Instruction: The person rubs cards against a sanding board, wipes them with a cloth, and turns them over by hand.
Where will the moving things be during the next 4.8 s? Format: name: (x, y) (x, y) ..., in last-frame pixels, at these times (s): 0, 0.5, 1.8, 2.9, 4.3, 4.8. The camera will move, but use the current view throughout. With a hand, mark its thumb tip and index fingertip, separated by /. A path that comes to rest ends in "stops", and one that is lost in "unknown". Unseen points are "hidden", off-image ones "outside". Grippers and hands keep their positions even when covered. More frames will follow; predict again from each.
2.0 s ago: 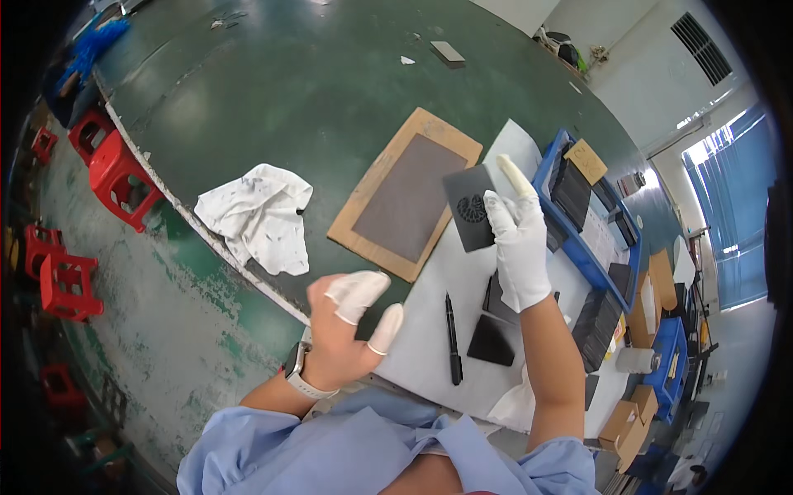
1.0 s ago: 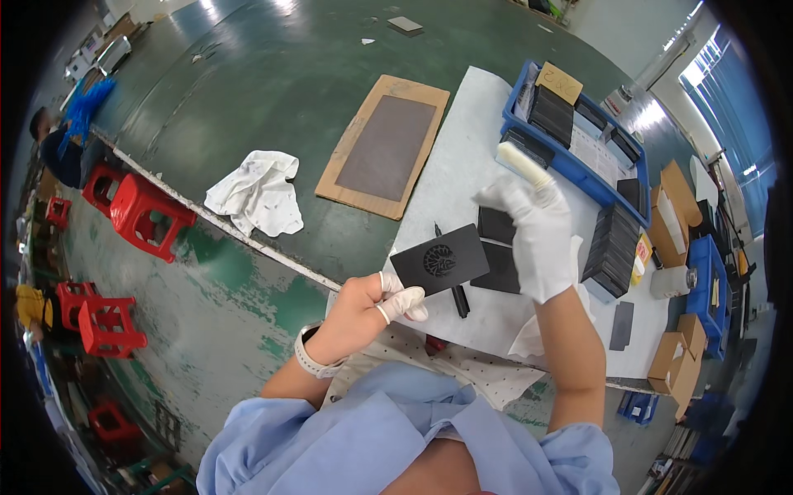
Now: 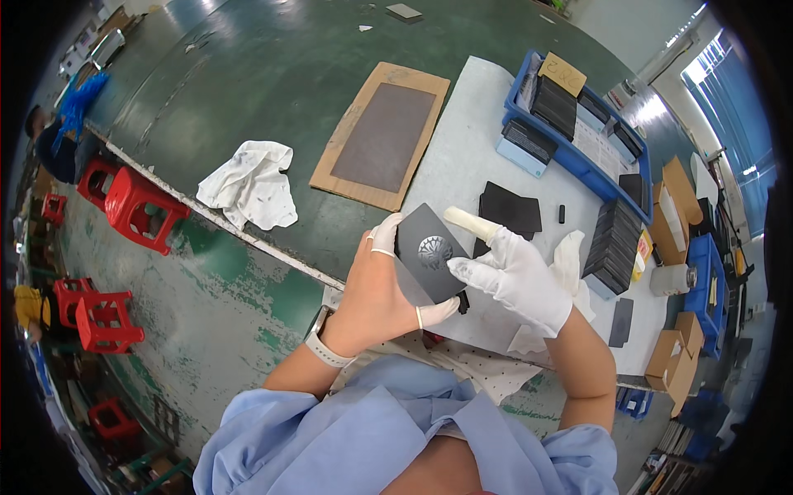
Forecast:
black and light-blue printed card: (432, 252) (457, 292) (440, 259) (474, 312) (433, 254) (420, 257)
left hand: (451, 305)/(408, 212) (460, 332)/(435, 250) (458, 296)/(421, 236) (473, 353)/(454, 275) (462, 294)/(399, 219) (459, 301)/(398, 215)
right hand: (457, 266)/(456, 218) (470, 183)/(463, 155) (434, 253)/(440, 216) (463, 190)/(461, 186) (461, 277)/(480, 216) (449, 289)/(468, 225)

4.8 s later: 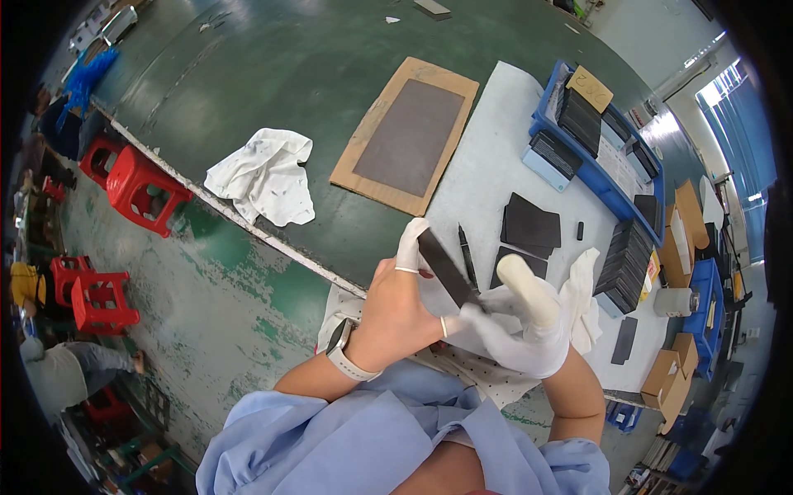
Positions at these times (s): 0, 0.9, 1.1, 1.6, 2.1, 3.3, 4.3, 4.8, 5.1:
black and light-blue printed card: (447, 269) (431, 319) (452, 327) (440, 312) (456, 269) (463, 235) (425, 166) (398, 105) (433, 197)
left hand: (480, 315)/(425, 222) (328, 330)/(484, 348) (369, 325)/(497, 341) (357, 300)/(496, 326) (420, 278)/(414, 318) (459, 262)/(453, 308) (433, 275)/(415, 234) (436, 274)/(422, 239) (432, 273)/(418, 241)
right hand: (474, 303)/(505, 243) (550, 340)/(538, 240) (502, 385)/(516, 255) (463, 294)/(473, 215) (475, 240)/(485, 194) (511, 254)/(509, 194) (419, 199)/(435, 201) (380, 69)/(413, 115) (437, 228)/(418, 224)

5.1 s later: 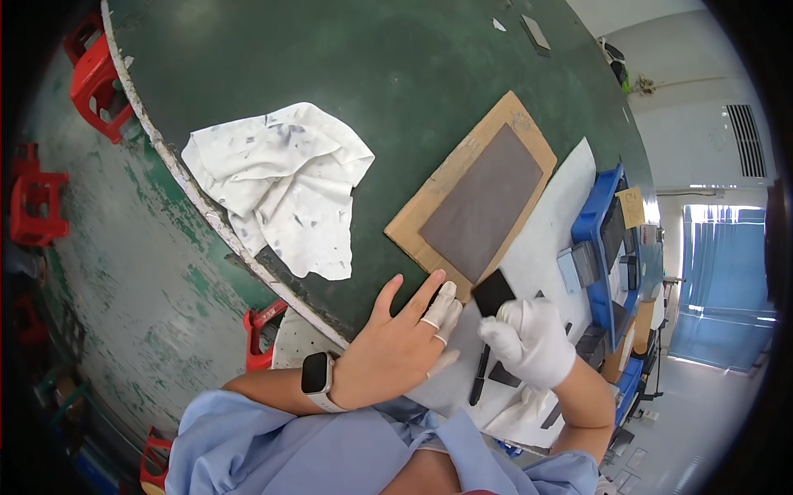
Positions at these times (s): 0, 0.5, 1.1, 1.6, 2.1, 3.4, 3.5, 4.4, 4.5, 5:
black and light-blue printed card: (494, 295) (510, 175) (523, 168) (518, 251) (497, 333) (494, 376) (494, 377) (486, 383) (484, 376) (495, 371)
left hand: (452, 354)/(447, 315) (451, 354)/(446, 317) (454, 357)/(446, 320) (452, 358)/(445, 321) (451, 361)/(448, 317) (464, 402)/(482, 359) (464, 402)/(483, 359) (460, 413)/(477, 369) (457, 409)/(476, 363) (440, 390)/(489, 380)
right hand: (486, 329)/(469, 319) (492, 187)/(493, 183) (516, 121)/(517, 156) (509, 236)/(475, 207) (487, 371)/(480, 376) (535, 336)/(542, 297) (539, 332)/(546, 295) (597, 341)/(586, 311) (603, 337)/(593, 307) (517, 374)/(543, 301)

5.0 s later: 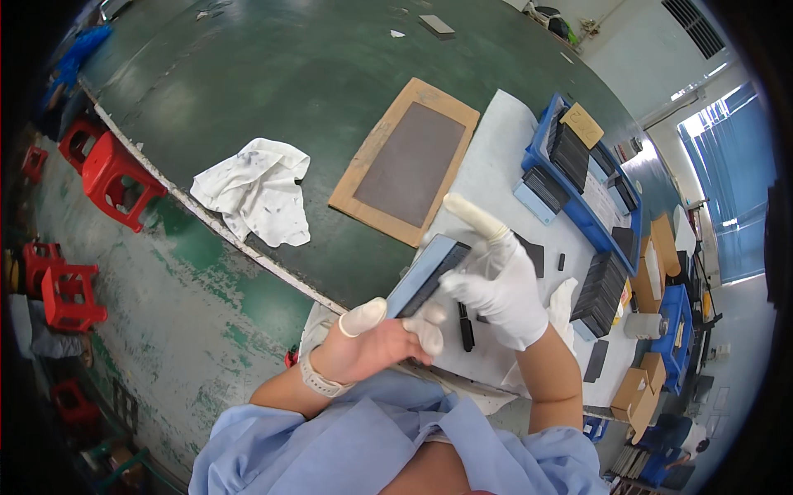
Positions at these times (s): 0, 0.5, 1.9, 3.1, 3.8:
black and light-blue printed card: (428, 276) (443, 279) (437, 309) (464, 244) (427, 203)
left hand: (375, 298)/(437, 295) (419, 319)/(420, 339) (358, 298)/(363, 223) (387, 315)/(379, 249) (430, 291)/(416, 247)
right hand: (446, 271)/(451, 204) (443, 270)/(462, 198) (487, 323)/(480, 333) (495, 237)/(482, 272) (401, 161)/(443, 210)

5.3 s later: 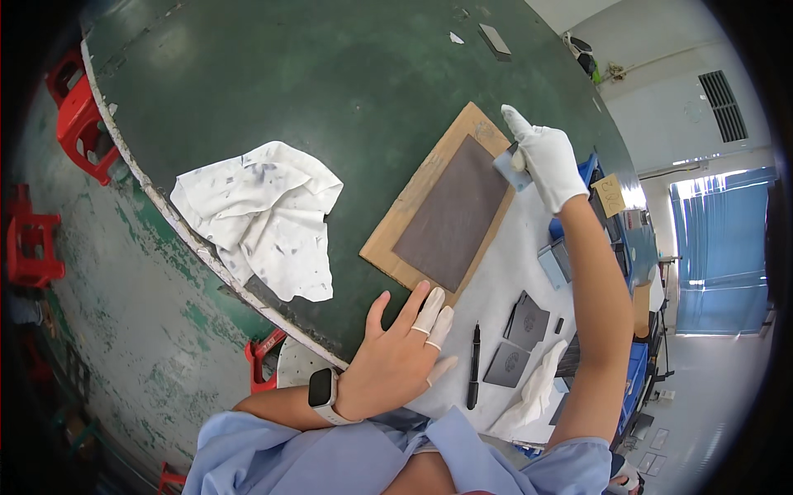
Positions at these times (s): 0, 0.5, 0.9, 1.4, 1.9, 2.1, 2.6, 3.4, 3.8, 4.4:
black and light-blue printed card: (514, 167) (509, 329) (497, 368) (485, 395) (481, 384) (487, 391) (510, 371) (507, 375) (487, 374) (480, 401)
right hand: (499, 148)/(500, 152) (494, 362)/(486, 374) (476, 413)/(457, 401) (523, 346)/(520, 320) (535, 376)/(539, 336) (532, 373)/(537, 336) (549, 357)/(552, 329) (548, 359)/(552, 331) (474, 403)/(492, 344) (502, 397)/(514, 357)

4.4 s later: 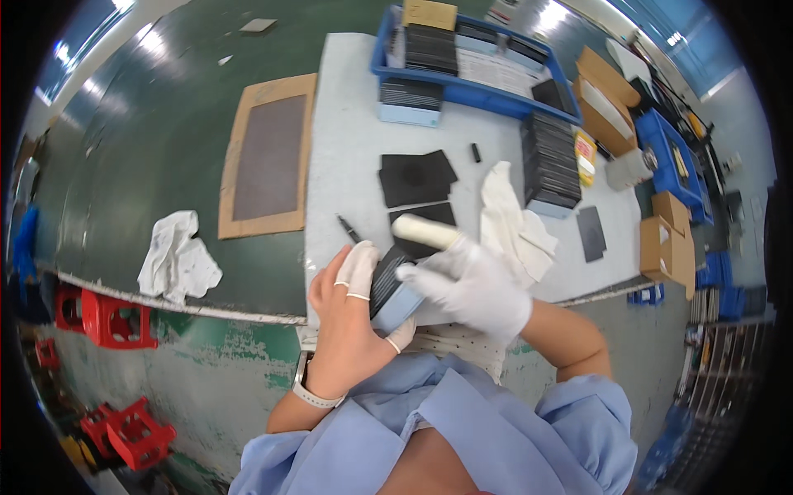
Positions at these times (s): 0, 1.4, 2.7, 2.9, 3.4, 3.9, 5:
black and light-blue printed card: (396, 288) (419, 294) (478, 298) (479, 299) (480, 303) (481, 308) (480, 301)
clean white wiping cloth: (512, 231) (497, 222) (650, 221) (644, 221) (645, 222) (611, 237) (567, 267)
left hand: (409, 319)/(369, 250) (448, 303)/(434, 247) (472, 312)/(480, 265) (471, 314)/(480, 265) (469, 320)/(484, 264) (479, 319)/(486, 272) (476, 323)/(484, 273)
right hand: (408, 271)/(407, 221) (511, 255)/(504, 256) (659, 169)/(655, 157) (655, 168)/(650, 159) (660, 170)/(655, 159) (609, 186)/(598, 173) (523, 331)/(504, 314)

